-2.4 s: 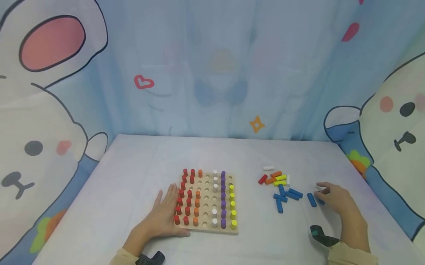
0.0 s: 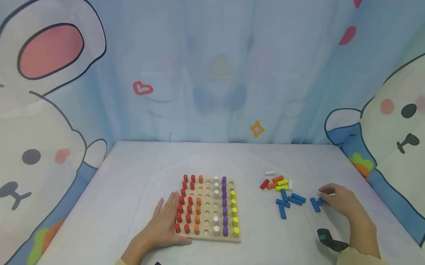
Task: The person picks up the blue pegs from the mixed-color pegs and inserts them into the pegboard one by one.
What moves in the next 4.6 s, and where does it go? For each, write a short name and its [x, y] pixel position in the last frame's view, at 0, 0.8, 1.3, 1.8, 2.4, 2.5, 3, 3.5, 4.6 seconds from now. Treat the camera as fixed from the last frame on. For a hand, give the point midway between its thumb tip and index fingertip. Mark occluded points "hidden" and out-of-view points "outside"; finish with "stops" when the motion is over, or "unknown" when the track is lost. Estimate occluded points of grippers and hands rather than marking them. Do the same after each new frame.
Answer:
blue wooden peg: [321, 200] [318, 195] [317, 193] [314, 192] [307, 185] [307, 184] [306, 184] [305, 183] [293, 179]
right hand: [328, 192] [330, 192] [329, 191] [326, 189] [320, 183] [320, 182] [319, 182] [318, 182] [308, 177]

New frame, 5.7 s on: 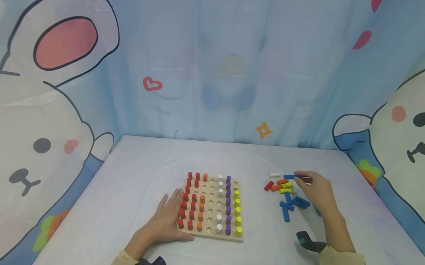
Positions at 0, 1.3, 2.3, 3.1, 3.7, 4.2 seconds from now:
blue wooden peg: [290, 177] [272, 175] [235, 187] [210, 212] [209, 225] [209, 226]
right hand: [304, 175] [286, 172] [250, 186] [225, 211] [220, 221] [218, 226]

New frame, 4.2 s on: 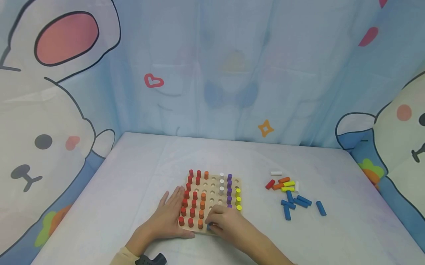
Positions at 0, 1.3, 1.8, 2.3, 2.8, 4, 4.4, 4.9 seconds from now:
right hand: [219, 224] [220, 224] [219, 227] [219, 226] [216, 229] [295, 167] [326, 171] [332, 187]

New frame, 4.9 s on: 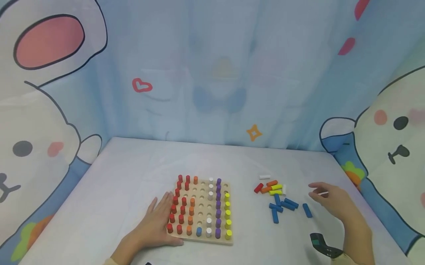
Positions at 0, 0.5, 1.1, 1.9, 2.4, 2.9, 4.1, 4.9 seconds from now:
blue wooden peg: [307, 211] [307, 211] [307, 209] [308, 206] [304, 195] [298, 192] [289, 188] [286, 187]
right hand: [317, 189] [314, 201] [313, 204] [315, 201] [312, 192] [308, 190] [301, 185] [298, 186]

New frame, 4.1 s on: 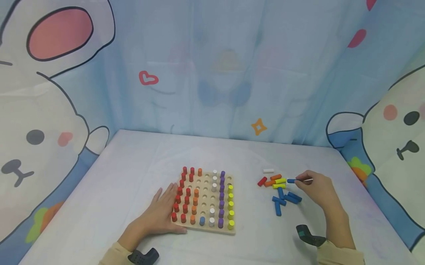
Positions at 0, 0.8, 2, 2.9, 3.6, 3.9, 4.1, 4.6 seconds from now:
blue wooden peg: [292, 181] [289, 181] [279, 183] [275, 180] [268, 169] [266, 168] [262, 168] [255, 168]
right hand: [305, 180] [302, 180] [291, 182] [287, 179] [283, 170] [280, 168] [277, 168] [268, 167]

